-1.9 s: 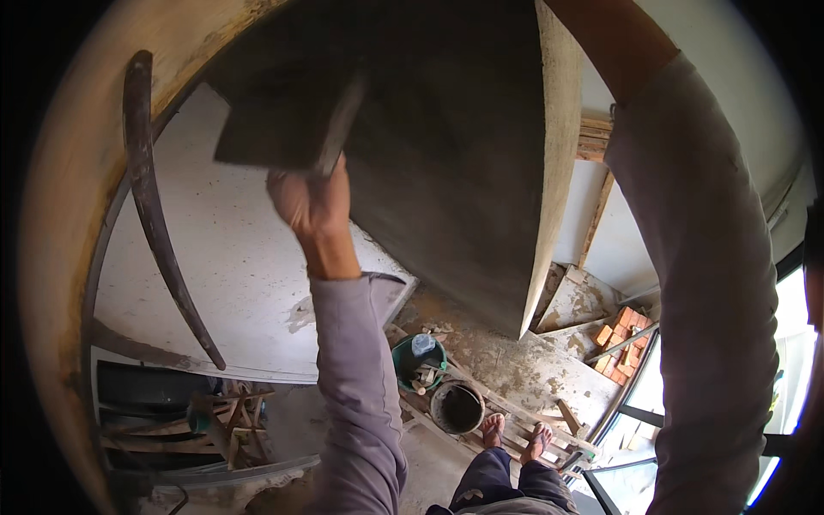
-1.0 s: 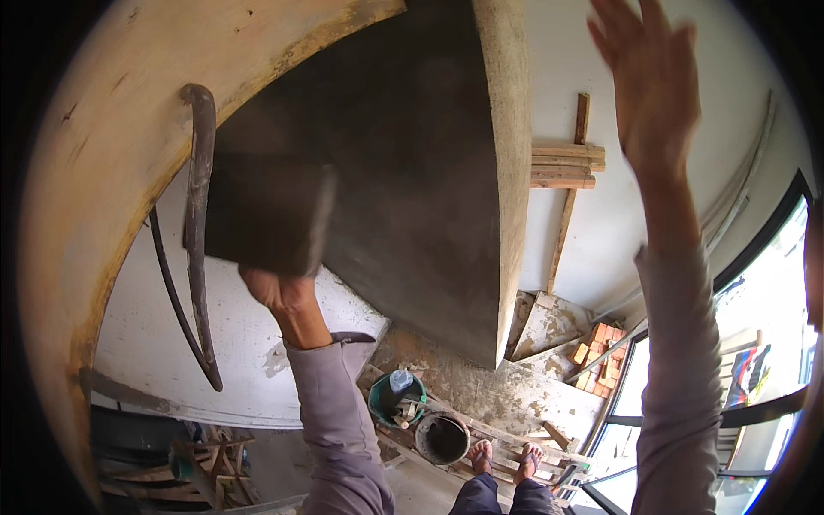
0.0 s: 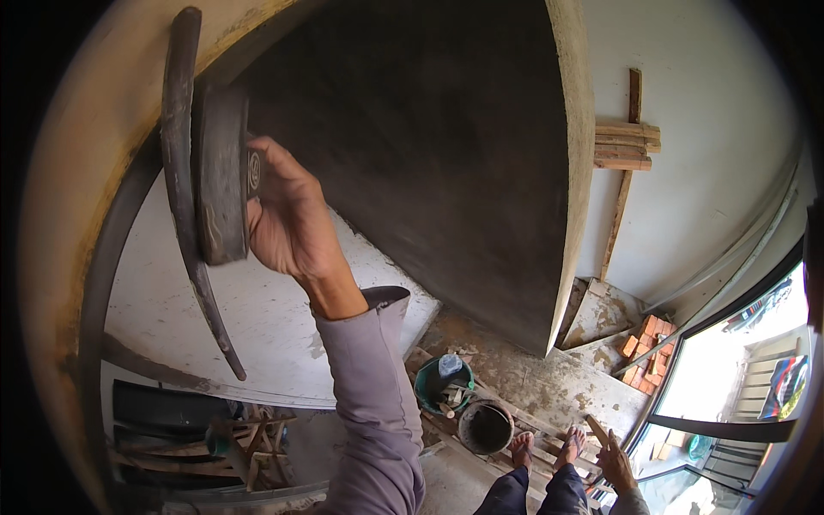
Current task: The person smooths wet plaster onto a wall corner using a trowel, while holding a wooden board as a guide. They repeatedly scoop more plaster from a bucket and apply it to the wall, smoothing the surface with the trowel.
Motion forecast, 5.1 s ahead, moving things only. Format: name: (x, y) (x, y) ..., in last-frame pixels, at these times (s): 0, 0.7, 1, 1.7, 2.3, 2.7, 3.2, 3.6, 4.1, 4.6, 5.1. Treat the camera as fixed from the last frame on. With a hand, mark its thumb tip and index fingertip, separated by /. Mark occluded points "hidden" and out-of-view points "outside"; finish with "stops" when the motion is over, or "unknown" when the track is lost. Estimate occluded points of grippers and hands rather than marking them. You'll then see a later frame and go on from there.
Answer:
black plastering float trowel: (229, 174) (266, 149) (383, 216) (385, 223) (342, 33) (303, 22) (318, 7) (323, 68) (314, 24) (325, 24) (283, 63)
left hand: (212, 185)/(215, 139) (221, 185)/(225, 128) (339, 255)/(348, 218) outside/(348, 510) unknown
right hand: (603, 452)/(608, 434) (613, 444)/(620, 423) (588, 435)/(591, 414) (378, 276)/(392, 220) (336, 78)/(376, 42) (286, 88)/(323, 30) (311, 73)/(353, 22) (318, 114)/(363, 58) (309, 76)/(361, 22) (306, 62)/(353, 13) (281, 98)/(315, 52)

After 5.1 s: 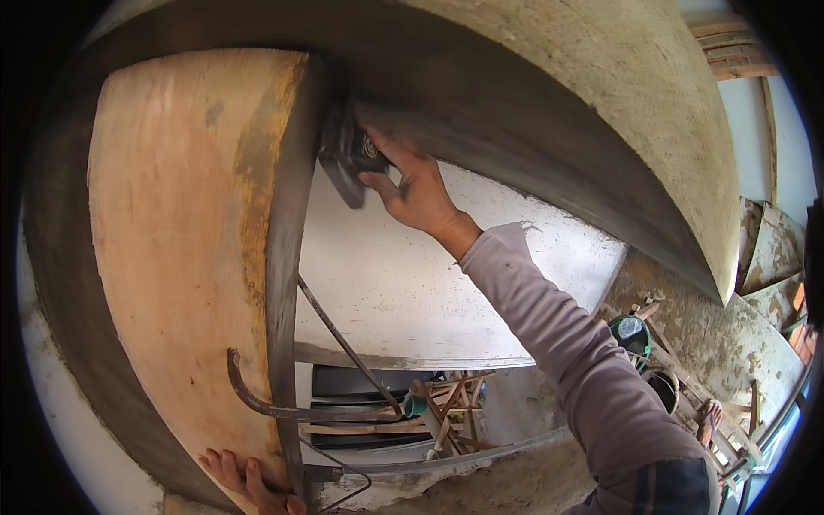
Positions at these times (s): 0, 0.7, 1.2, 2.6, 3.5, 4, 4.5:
black plastering float trowel: (348, 152) (338, 148) (339, 145) (385, 205) (356, 145) (374, 180) (340, 127)
right hand: (369, 178)/(368, 127) (366, 181)/(363, 121) (362, 183)/(364, 126) (391, 242)/(384, 197) (366, 172)/(374, 116) (379, 203)/(383, 162) (361, 167)/(357, 121)

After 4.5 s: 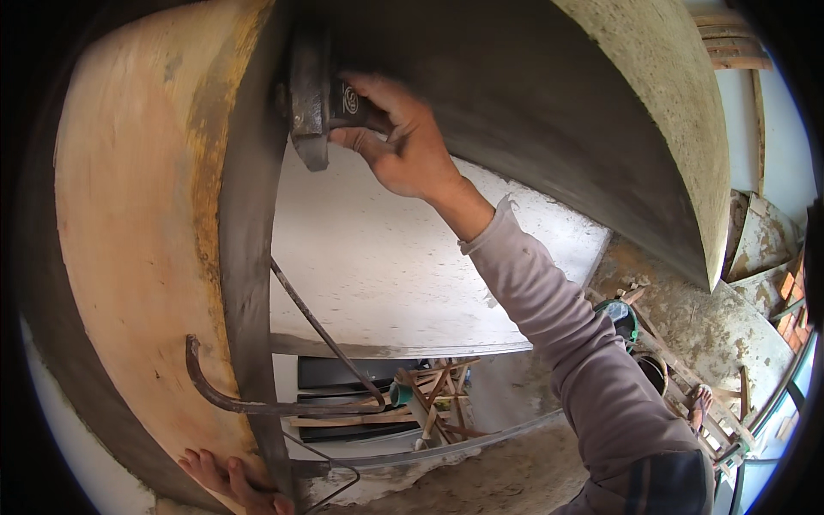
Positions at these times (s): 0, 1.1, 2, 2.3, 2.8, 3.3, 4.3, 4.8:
black plastering float trowel: (315, 98) (329, 131) (276, 155) (352, 259) (415, 285) (341, 279) (323, 266) (307, 239)
right hand: (338, 139)/(334, 91) (349, 167)/(356, 118) (307, 206)/(304, 155) (381, 280)/(359, 237) (427, 246)/(392, 257) (338, 244)/(321, 246) (341, 231)/(309, 235) (328, 208)/(297, 211)

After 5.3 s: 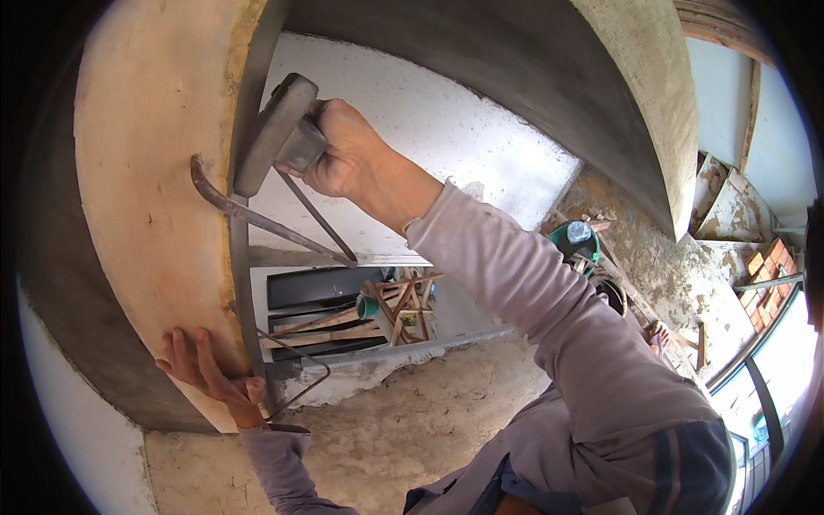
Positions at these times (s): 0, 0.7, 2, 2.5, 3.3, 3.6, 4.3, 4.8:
black plastering float trowel: (281, 134) (313, 136) (371, 96) (327, 29) (248, 144) (259, 146) (285, 35) (303, 31)
right hand: (299, 108)/(276, 105) (320, 96)/(289, 105) (369, 64)/(337, 64) (336, 49)/outside (296, 157)/(280, 118) (294, 155)/(283, 114) (314, 74)/(314, 23) (324, 64)/(325, 17)

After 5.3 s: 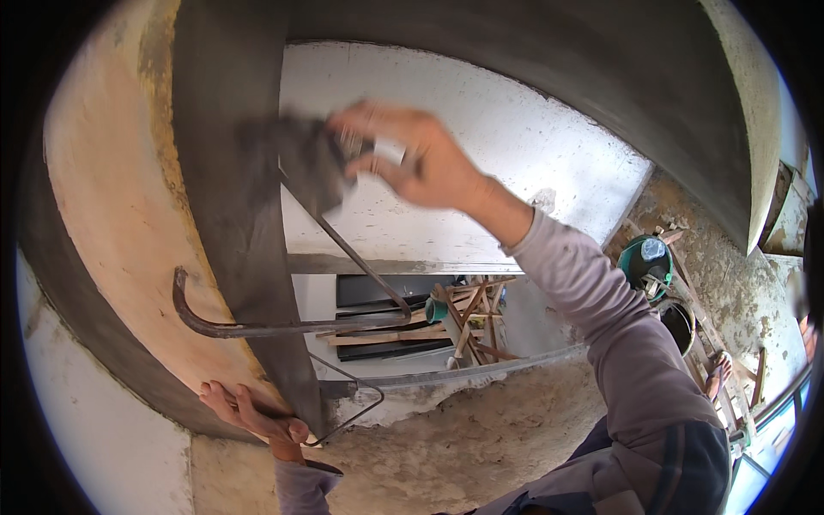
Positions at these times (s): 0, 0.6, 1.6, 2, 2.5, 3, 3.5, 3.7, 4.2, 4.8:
black plastering float trowel: (309, 157) (299, 201) (338, 94) (280, 43) (303, 35) (301, 37) (318, 242) (350, 73) (285, 36) (348, 199)
right hand: (347, 173)/(321, 134) (358, 193)/(316, 170) (383, 113)/(368, 59) (347, 55)/outside (349, 59)/(341, 13) (345, 56)/outside (373, 202)/(320, 189) (377, 101)/(362, 47) (331, 50)/outside (389, 195)/(353, 166)

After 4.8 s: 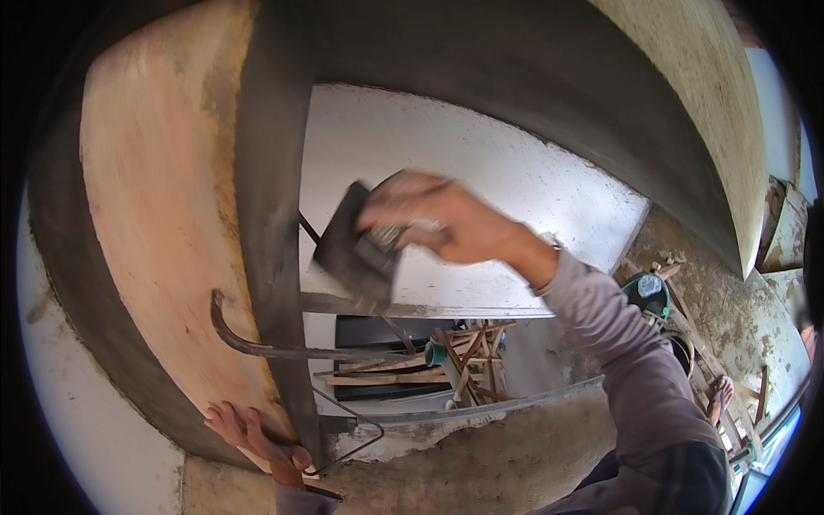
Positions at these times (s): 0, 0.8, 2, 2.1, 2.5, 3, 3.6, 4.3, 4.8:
black plastering float trowel: (363, 245) (650, 362) (339, 150) (328, 156) (357, 208) (323, 194) (306, 137) (293, 151) (341, 80)
left hand: (303, 460)/(243, 410) (432, 391)/(354, 357) (375, 376)/(370, 362) (375, 375)/(370, 363) (380, 381)/(371, 370) (381, 378)/(371, 366) (383, 377)/(374, 363) (385, 381)/(376, 361) (378, 378)/(379, 366)
right hand: (399, 243)/(368, 216) (658, 370)/(659, 341) (350, 158)/(345, 131) (342, 156)/(335, 127) (381, 194)/(364, 181) (360, 187)/(336, 177) (348, 142)/(321, 125) (348, 164)/(320, 151) (349, 80)/(349, 5)

